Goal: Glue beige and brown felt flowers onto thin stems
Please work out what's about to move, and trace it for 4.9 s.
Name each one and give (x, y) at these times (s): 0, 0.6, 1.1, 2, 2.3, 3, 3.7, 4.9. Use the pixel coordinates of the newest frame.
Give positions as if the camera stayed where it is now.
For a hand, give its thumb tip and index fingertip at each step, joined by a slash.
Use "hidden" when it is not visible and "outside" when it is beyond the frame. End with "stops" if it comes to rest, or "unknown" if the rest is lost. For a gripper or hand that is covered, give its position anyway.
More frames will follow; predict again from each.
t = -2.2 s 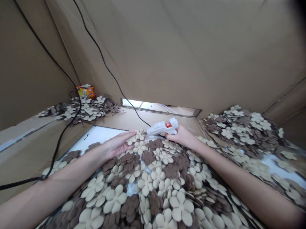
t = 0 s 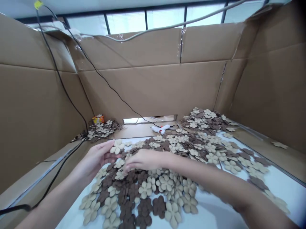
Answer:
beige felt flower: (117, 147) (142, 156) (157, 152) (163, 158) (166, 159) hidden hidden hidden
thin brown folded stem: hidden hidden hidden (200, 144) (197, 144) (170, 147) (155, 149) (156, 146)
left hand: (117, 144)/(118, 144) (145, 153)/(143, 154) (155, 149)/(155, 150) (164, 158)/(162, 156) (166, 159)/(162, 158) (156, 146)/(158, 145) (160, 151)/(161, 159) (156, 152)/(158, 146)
right hand: (125, 170)/(126, 179) (230, 138)/(227, 137) (197, 149)/(195, 142) (201, 141)/(201, 141) (198, 144)/(198, 143) (172, 145)/(172, 145) (157, 140)/(153, 141) (158, 144)/(161, 145)

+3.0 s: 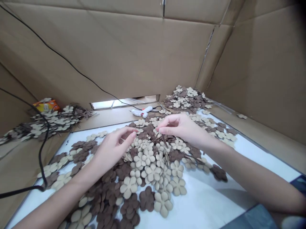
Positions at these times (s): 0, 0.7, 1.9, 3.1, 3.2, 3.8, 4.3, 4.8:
thin brown folded stem: (156, 135) (136, 140) (137, 135) (133, 140) (134, 140) (133, 147) (131, 144) (133, 148)
left hand: (137, 135)/(139, 133) (142, 141)/(144, 151) (137, 142)/(140, 134) (139, 143)/(139, 141) (141, 144)/(140, 140) (131, 141)/(136, 139) (131, 140)/(133, 144) (141, 146)/(139, 153)
right hand: (158, 132)/(158, 132) (137, 128)/(131, 129) (138, 133)/(143, 133) (136, 132)/(136, 137) (136, 131)/(137, 137) (133, 134)/(136, 140) (131, 136)/(134, 140) (154, 147)/(155, 150)

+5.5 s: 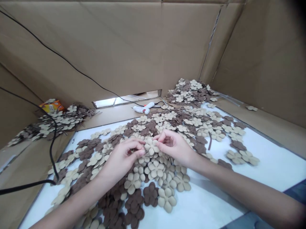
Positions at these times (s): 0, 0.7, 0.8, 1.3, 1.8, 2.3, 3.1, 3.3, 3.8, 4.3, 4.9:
thin brown folded stem: (137, 151) (138, 153) (138, 153) (138, 154) (140, 155) (140, 156) (141, 155) (146, 154) (146, 159) (150, 166) (158, 164)
left hand: (145, 150)/(143, 157) (145, 150)/(144, 157) (145, 150)/(145, 156) (146, 151)/(145, 157) (147, 151)/(147, 157) (147, 153)/(147, 158) (147, 153)/(146, 156) (146, 152)/(145, 156) (147, 150)/(147, 146) (149, 152)/(147, 154) (153, 157)/(150, 160)
right hand: (155, 144)/(160, 145) (155, 146)/(159, 147) (155, 146)/(158, 147) (155, 148)/(159, 148) (152, 154)/(157, 144) (152, 154)/(157, 145) (154, 153)/(159, 143) (154, 151)/(160, 142) (153, 155)/(158, 143) (154, 153)/(158, 142) (155, 156)/(159, 141)

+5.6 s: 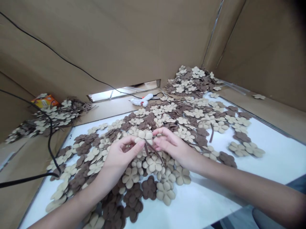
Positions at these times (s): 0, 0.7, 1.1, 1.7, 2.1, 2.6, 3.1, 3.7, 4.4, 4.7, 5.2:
beige felt flower: (144, 137) (145, 148) (148, 150) stops
thin brown folded stem: (153, 151) (158, 151) (158, 148) stops
left hand: (144, 142)/(142, 149) (150, 146)/(147, 146) (151, 150)/(151, 150) (152, 150)/(151, 155) (152, 151)/(152, 155) (152, 151)/(151, 155) (151, 150)/(152, 153) (151, 150)/(151, 153) (147, 147)/(154, 151) (153, 151)/(156, 152) (153, 153)/(154, 153)
right hand: (154, 140)/(151, 137) (154, 154)/(160, 161) (153, 150)/(161, 156) (156, 146)/(162, 154) (155, 145)/(161, 153) (155, 145)/(161, 152) (156, 145)/(162, 152) stops

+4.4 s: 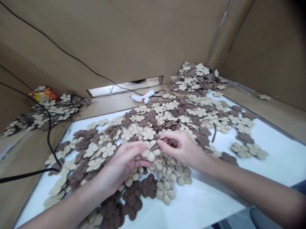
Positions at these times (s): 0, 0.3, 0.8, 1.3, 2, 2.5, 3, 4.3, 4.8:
left hand: (149, 145)/(155, 150) (154, 149)/(157, 150) (154, 151)/(155, 151) (154, 150)/(155, 150) (154, 150)/(153, 150) (153, 149)/(153, 149) (153, 149)/(153, 151) (153, 149)/(150, 149) (149, 146)/(146, 144)
right hand: (160, 143)/(164, 149) (160, 143)/(164, 150) (159, 144)/(166, 150) (160, 143)/(165, 149) (160, 143)/(164, 149) (160, 142)/(164, 147) (161, 142)/(163, 148) (162, 138)/(168, 146) (169, 128)/(166, 127)

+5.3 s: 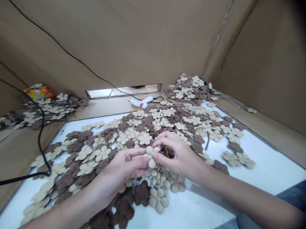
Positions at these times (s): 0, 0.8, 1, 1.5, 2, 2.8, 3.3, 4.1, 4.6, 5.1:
beige felt flower: (152, 156) (151, 156) (151, 155) (150, 155) (152, 156) (153, 157) (154, 158) (156, 162) (151, 157) (144, 150)
thin brown folded stem: (162, 151) (161, 149) (161, 149) (158, 150) (159, 152) (160, 153) (160, 154) (165, 158) (159, 153) (154, 150)
left hand: (156, 158)/(157, 153) (153, 158)/(157, 153) (152, 157)/(156, 154) (151, 156)/(151, 149) (155, 159)/(156, 151) (156, 163)/(157, 149) (152, 170)/(157, 154) (160, 170)/(162, 162) (149, 155)/(150, 156) (150, 150)/(147, 151)
right hand: (154, 155)/(153, 150) (153, 156)/(155, 152) (154, 154)/(155, 153) (154, 158)/(152, 149) (155, 160)/(153, 151) (156, 160)/(152, 153) (158, 162)/(150, 149) (166, 139)/(161, 132) (175, 134)/(172, 140) (165, 138)/(161, 139)

